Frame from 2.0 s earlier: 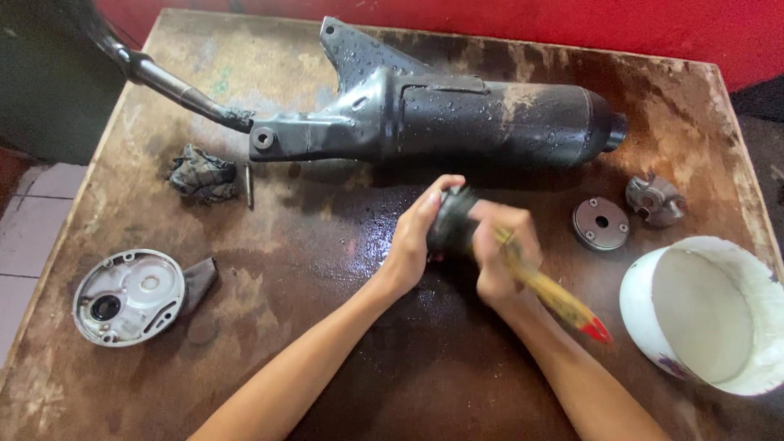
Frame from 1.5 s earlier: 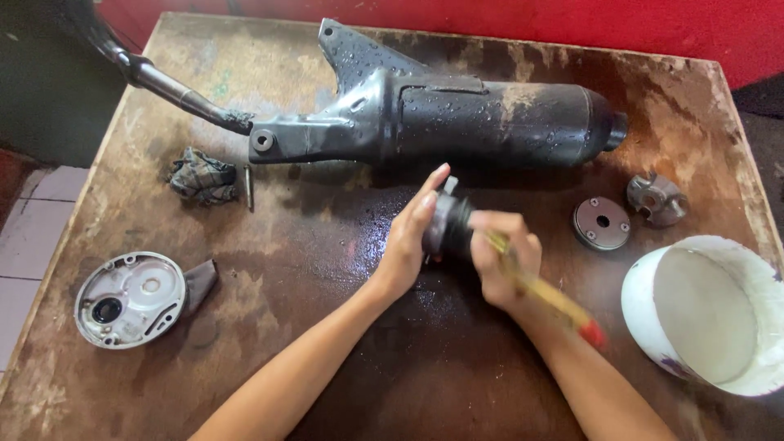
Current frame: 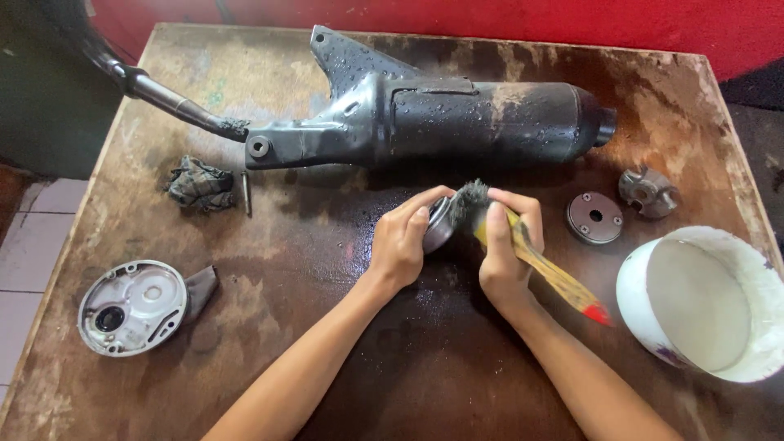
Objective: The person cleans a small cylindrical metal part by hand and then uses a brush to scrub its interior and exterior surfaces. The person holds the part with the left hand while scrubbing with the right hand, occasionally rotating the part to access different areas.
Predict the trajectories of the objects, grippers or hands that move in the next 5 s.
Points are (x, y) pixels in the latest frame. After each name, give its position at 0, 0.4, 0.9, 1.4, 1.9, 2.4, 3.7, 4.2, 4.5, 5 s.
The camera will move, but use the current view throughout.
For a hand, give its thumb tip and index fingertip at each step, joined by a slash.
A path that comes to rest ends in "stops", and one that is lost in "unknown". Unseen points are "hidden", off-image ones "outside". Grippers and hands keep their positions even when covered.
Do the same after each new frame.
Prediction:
yellow brush with red tip: (532, 255) (508, 292) (510, 268) (520, 255) (514, 263) (509, 285) (514, 266) (512, 257) (504, 278) (516, 259)
right hand: (498, 210)/(494, 198) (458, 250)/(458, 233) (469, 223)/(473, 205) (481, 209)/(482, 192) (475, 220)/(477, 201) (454, 245)/(456, 228) (467, 228)/(467, 212) (474, 213)/(478, 196) (464, 229)/(470, 210) (469, 213)/(469, 199)

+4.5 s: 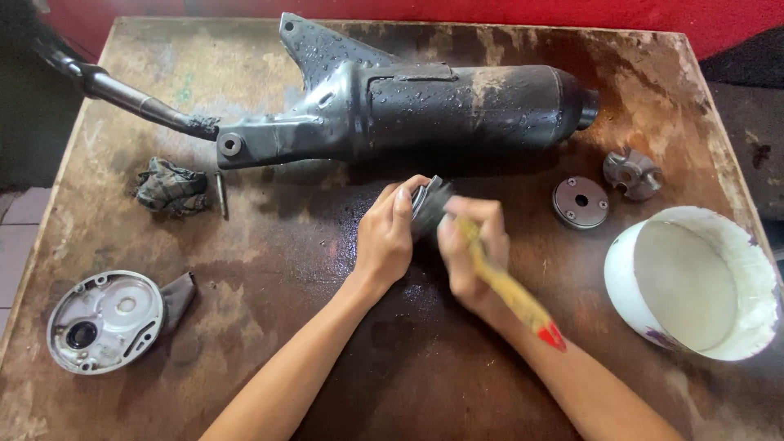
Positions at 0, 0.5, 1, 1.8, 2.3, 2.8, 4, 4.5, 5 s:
small cylindrical metal housing: (423, 209) (423, 211) (424, 212) (420, 210) (416, 206) (405, 205) (410, 207) (407, 206) (412, 211)
yellow brush with red tip: (492, 272) (503, 252) (503, 259) (497, 240) (503, 256) (497, 269) (491, 264) (495, 250) (484, 268)
left hand: (402, 189)/(423, 179) (404, 190)/(425, 183) (407, 192)/(429, 185) (398, 188)/(422, 180) (404, 189)/(422, 172) (382, 175)/(396, 163) (389, 178)/(404, 172) (384, 177)/(417, 170) (395, 186)/(432, 173)
right hand: (451, 224)/(456, 205) (456, 207)/(454, 193) (449, 228)/(444, 218) (453, 204)/(457, 187) (453, 220)/(453, 204) (448, 230)/(453, 212) (446, 216)/(447, 197) (455, 199)/(460, 184) (430, 233)/(427, 230)

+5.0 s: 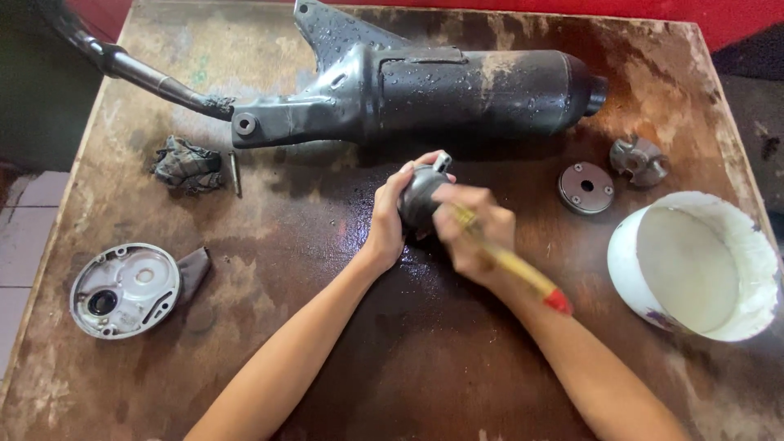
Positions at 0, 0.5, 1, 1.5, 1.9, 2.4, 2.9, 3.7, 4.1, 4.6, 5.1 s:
small cylindrical metal housing: (423, 196) (430, 197) (419, 191) (421, 195) (430, 200) (437, 203) (441, 205) (432, 204) (427, 199) (430, 196) (422, 189)
yellow brush with red tip: (495, 251) (473, 273) (481, 253) (491, 243) (488, 274) (528, 230) (535, 221) (509, 250) (501, 251) (512, 239) (520, 226)
left hand: (407, 170)/(443, 159) (404, 172)/(440, 156) (399, 172)/(435, 150) (405, 177)/(439, 152) (409, 177)/(445, 158) (422, 180)/(457, 167) (426, 180)/(455, 166) (413, 166)/(451, 166) (417, 167)/(448, 161) (421, 174)/(446, 163) (428, 177)/(426, 151)
right hand: (441, 216)/(439, 213) (422, 241)/(424, 220) (443, 210)/(458, 184) (452, 196)/(462, 176) (446, 229)/(453, 201) (494, 186)/(482, 174) (494, 181)/(483, 174) (455, 211)/(453, 198) (452, 210)/(451, 196) (465, 193)/(465, 179) (476, 185)/(472, 176)

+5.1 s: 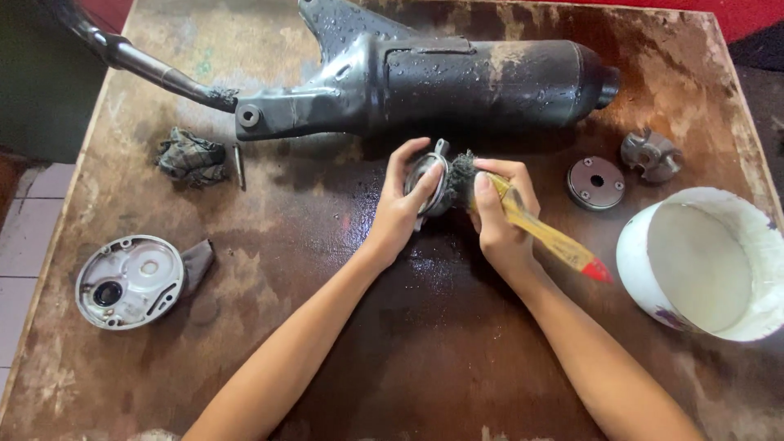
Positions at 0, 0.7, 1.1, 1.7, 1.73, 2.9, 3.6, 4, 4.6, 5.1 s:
small cylindrical metal housing: (428, 184) (426, 177) (434, 200) (429, 190) (424, 187) (435, 204) (430, 197) (433, 191) (422, 184) (423, 182)
yellow brush with red tip: (527, 222) (514, 237) (510, 246) (503, 258) (511, 255) (528, 199) (516, 215) (491, 257) (510, 225) (526, 209)
left hand: (434, 172)/(432, 146) (423, 168)/(429, 144) (414, 165)/(447, 158) (402, 159)/(431, 160) (396, 159)/(428, 159) (415, 167)/(442, 157) (407, 165)/(439, 159) (405, 167)/(436, 159) (392, 159)/(424, 147) (390, 160)/(426, 146)
right hand: (483, 180)/(478, 171) (465, 195)/(462, 182) (459, 207)/(458, 193) (443, 235)/(438, 220) (453, 234)/(447, 219) (458, 173)/(452, 167) (450, 192)/(442, 181) (444, 204)/(436, 191) (446, 200)/(437, 189) (468, 181)/(460, 180)

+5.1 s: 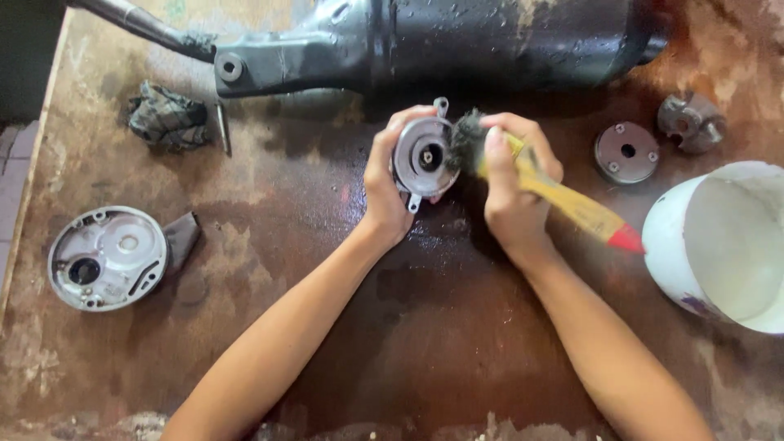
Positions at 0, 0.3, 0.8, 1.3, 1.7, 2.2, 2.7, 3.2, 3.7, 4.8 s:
small cylindrical metal housing: (426, 156) (425, 157) (415, 159) (421, 164) (433, 171) (436, 174) (428, 166) (418, 158) (427, 164) (428, 165)
yellow brush with red tip: (541, 186) (523, 203) (527, 207) (515, 219) (522, 201) (525, 207) (527, 206) (528, 205) (516, 211) (538, 187)
left hand: (389, 130)/(430, 115) (393, 129)/(430, 119) (383, 129)/(421, 116) (391, 132)/(429, 122) (407, 137)/(441, 131) (414, 138)/(447, 135) (399, 134)/(433, 125) (381, 131)/(416, 116) (392, 135)/(429, 122) (399, 137)/(433, 129)
right hand: (477, 155)/(468, 153) (462, 167)/(452, 160) (477, 165)/(469, 157) (466, 169)/(457, 160) (459, 162)/(454, 150) (462, 162)/(451, 153) (462, 165)/(455, 156) (468, 164)/(462, 156) (456, 172)/(451, 160) (479, 153)/(471, 149)

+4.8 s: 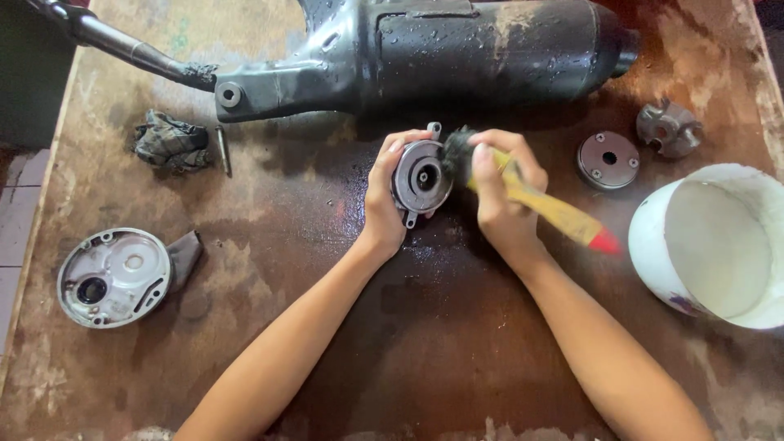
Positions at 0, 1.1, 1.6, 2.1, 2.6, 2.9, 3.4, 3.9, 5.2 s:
small cylindrical metal housing: (421, 176) (413, 170) (427, 181) (426, 181) (413, 174) (418, 173) (416, 176) (412, 172) (434, 190)
yellow brush with red tip: (528, 196) (502, 232) (518, 208) (526, 194) (517, 193) (528, 194) (527, 199) (520, 196) (531, 204)
left hand: (392, 150)/(426, 141) (379, 142)/(410, 131) (405, 152)/(434, 146) (397, 151)/(431, 146) (381, 147)/(414, 136) (386, 148)/(419, 139) (382, 148)/(414, 135) (379, 146)/(415, 132) (417, 152)/(450, 156)
right hand: (470, 164)/(462, 160) (451, 184)/(445, 176) (471, 167)/(463, 163) (463, 171)/(455, 164) (455, 168)/(475, 161) (475, 171)/(492, 175) (472, 176)/(484, 173) (464, 178)/(474, 181) (465, 175)/(479, 170)

